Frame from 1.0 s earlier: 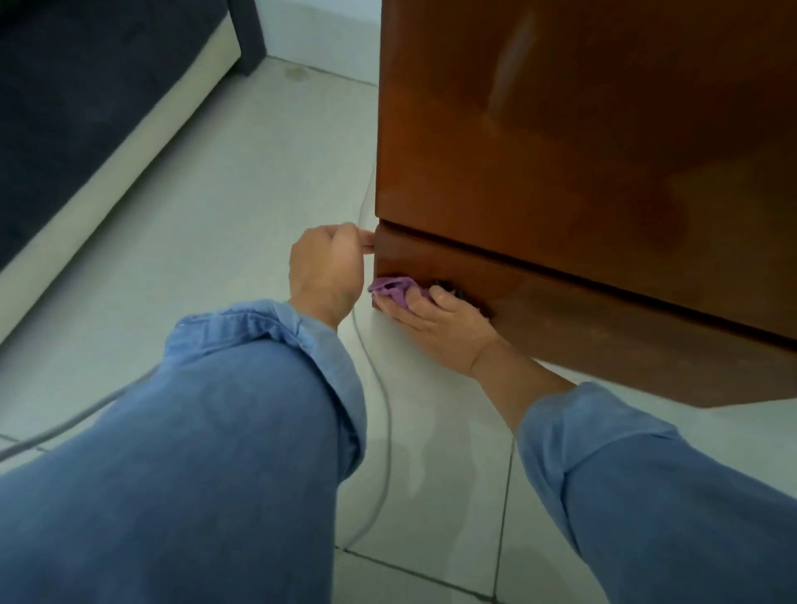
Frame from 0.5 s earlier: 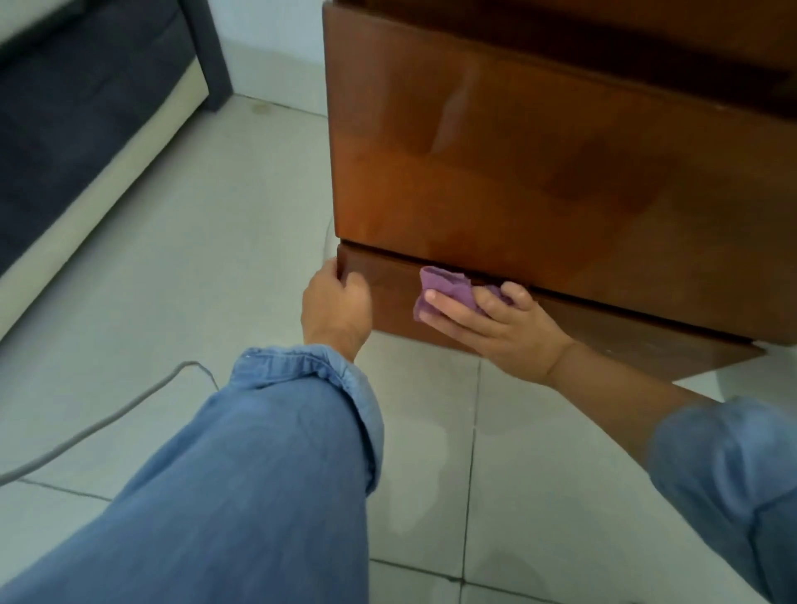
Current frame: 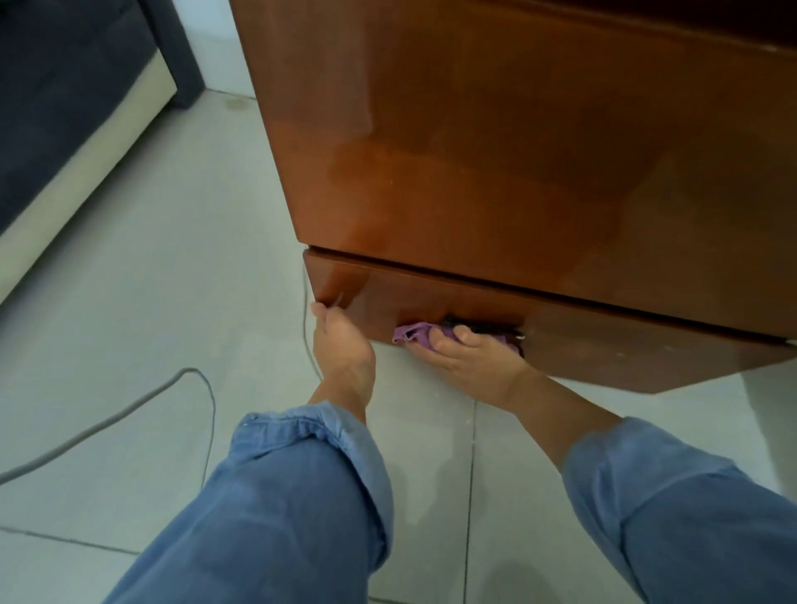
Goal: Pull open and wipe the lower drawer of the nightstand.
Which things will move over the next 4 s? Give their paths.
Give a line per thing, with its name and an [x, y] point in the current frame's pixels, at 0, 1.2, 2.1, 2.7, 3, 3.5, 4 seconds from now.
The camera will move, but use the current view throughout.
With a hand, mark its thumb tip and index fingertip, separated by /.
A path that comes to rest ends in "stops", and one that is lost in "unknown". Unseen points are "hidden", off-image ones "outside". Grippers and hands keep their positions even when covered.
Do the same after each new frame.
purple cloth with black trim: [436, 334] [555, 369] [624, 373] [751, 432] [791, 467] hidden hidden
left hand: [323, 309]/[337, 300] [404, 306]/[389, 332] [522, 332]/[504, 351] [656, 382]/[607, 360] outside/[785, 436] unknown
right hand: [452, 347]/[426, 330] [579, 392]/[550, 374] [646, 394]/[610, 374] [737, 463]/[726, 399] [784, 443]/outside unknown

